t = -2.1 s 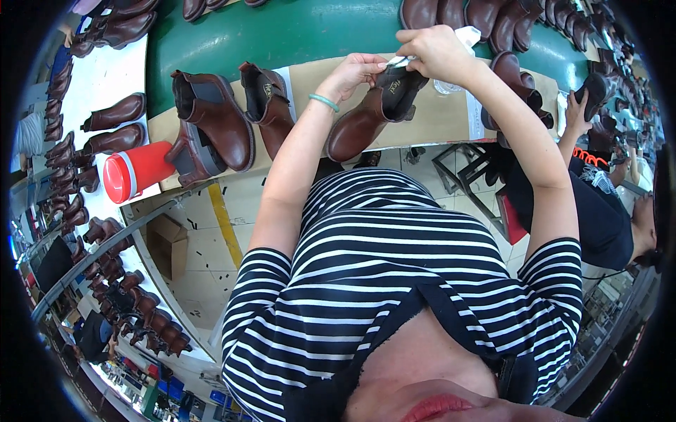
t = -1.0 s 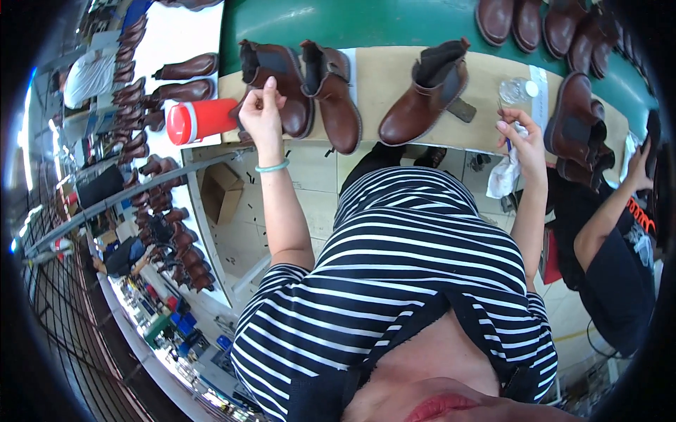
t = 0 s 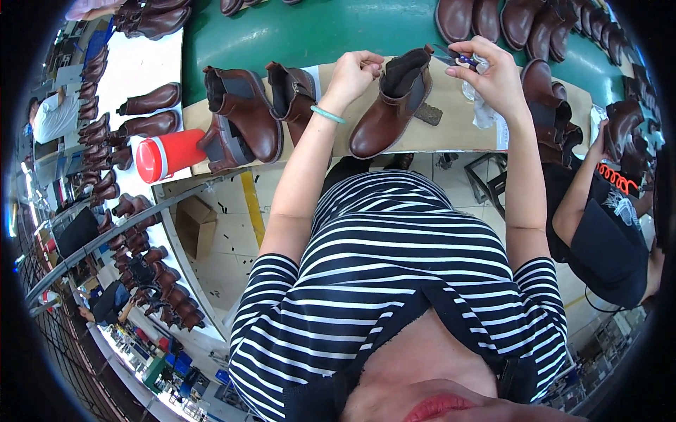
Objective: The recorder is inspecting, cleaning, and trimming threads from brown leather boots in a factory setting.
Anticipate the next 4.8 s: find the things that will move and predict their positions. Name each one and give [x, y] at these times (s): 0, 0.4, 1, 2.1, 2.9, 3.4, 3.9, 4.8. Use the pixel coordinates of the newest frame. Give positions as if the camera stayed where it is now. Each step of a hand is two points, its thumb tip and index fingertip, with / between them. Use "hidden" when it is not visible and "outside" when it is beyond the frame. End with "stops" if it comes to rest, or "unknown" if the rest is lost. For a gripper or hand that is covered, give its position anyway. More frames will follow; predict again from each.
blue thread snips: [456, 59] [449, 59] [414, 71] [398, 66] [398, 69] [402, 66] [447, 62] [426, 60]
white cloth: [482, 105] [481, 106] [480, 76] [463, 63] [459, 65] [466, 88] [473, 113] [453, 113]
left hand: [377, 65]/[380, 59] [387, 69]/[389, 68] [393, 67]/[393, 72] [394, 67]/[397, 71] [395, 67]/[399, 72] [395, 68]/[398, 72] [398, 76]/[397, 78] [381, 75]/[387, 73]
right hand: [453, 71]/[457, 48] [446, 72]/[448, 52] [426, 75]/[421, 66] [413, 76]/[412, 74] [414, 79]/[412, 77] [417, 75]/[419, 73] [444, 74]/[447, 56] [425, 70]/[423, 60]

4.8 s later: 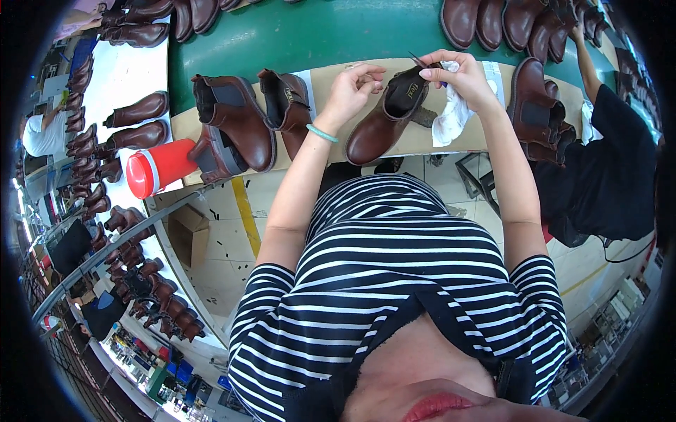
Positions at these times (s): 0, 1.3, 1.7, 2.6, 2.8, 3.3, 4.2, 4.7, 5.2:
brown leather ankle boot: [387, 118] [374, 70] [360, 78] [352, 73] [350, 69] [359, 76] stops
blue thread snips: [423, 64] [488, 101] [454, 109] [367, 92] [351, 80] [336, 87] stops
white cloth: [450, 118] [478, 155] [456, 160] [393, 144] [369, 129] [345, 138] [338, 138] stops
left hand: [376, 80]/[382, 77] [353, 43]/[346, 44] [314, 51]/[316, 57] [320, 55]/[321, 55] [320, 56]/[322, 54] [321, 64]/[319, 55] [320, 67]/[309, 55] stops
right hand: [422, 75]/[420, 65] [489, 102]/[483, 89] [450, 109]/[446, 99] [363, 100]/[361, 91] [344, 88]/[351, 79] [331, 95]/[341, 88] stops

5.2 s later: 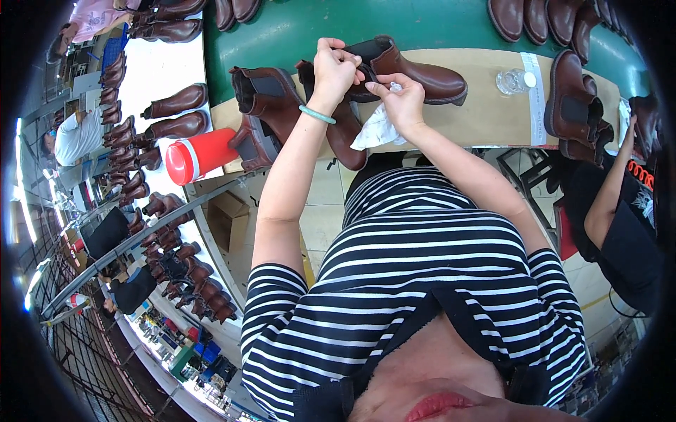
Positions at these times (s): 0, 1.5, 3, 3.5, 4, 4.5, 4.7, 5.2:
brown leather ankle boot: [401, 69] [415, 86] [422, 60] stops
blue thread snips: [373, 77] [491, 96] [495, 110] stops
white cloth: [375, 130] [476, 146] [429, 131] [429, 126] [435, 131] [426, 121] [437, 133] [428, 126]
flat brown rubber cleaning block: [459, 101] hidden [426, 79] [428, 76] [431, 85] [422, 78] [435, 89] [424, 81]
left hand: [357, 57]/[341, 46] [398, 82]/[388, 78] [400, 58]/[404, 58] stops
right hand: [370, 85]/[378, 80] [475, 106]/[477, 98] [427, 87]/[432, 75] [433, 88]/[435, 76] [432, 92]/[433, 80] [428, 88]/[430, 75] [435, 96]/[435, 83] [430, 91]/[430, 78]

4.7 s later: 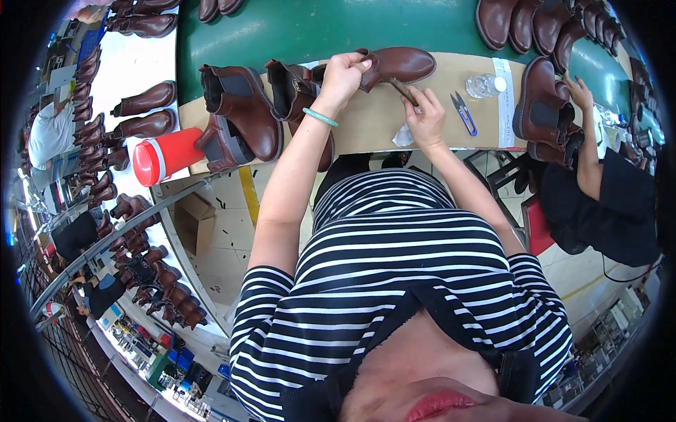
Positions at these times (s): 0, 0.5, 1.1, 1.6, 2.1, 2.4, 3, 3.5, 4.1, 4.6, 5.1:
white cloth: [404, 135] [395, 129] [393, 126] [401, 136] [394, 133] [393, 130] [408, 141] [395, 128] [397, 131] [401, 134] [397, 130]
flat brown rubber cleaning block: [404, 92] [393, 84] [392, 83] [403, 91] [395, 87] [394, 83] [403, 95] [390, 85] [394, 85] [394, 92] [395, 85]

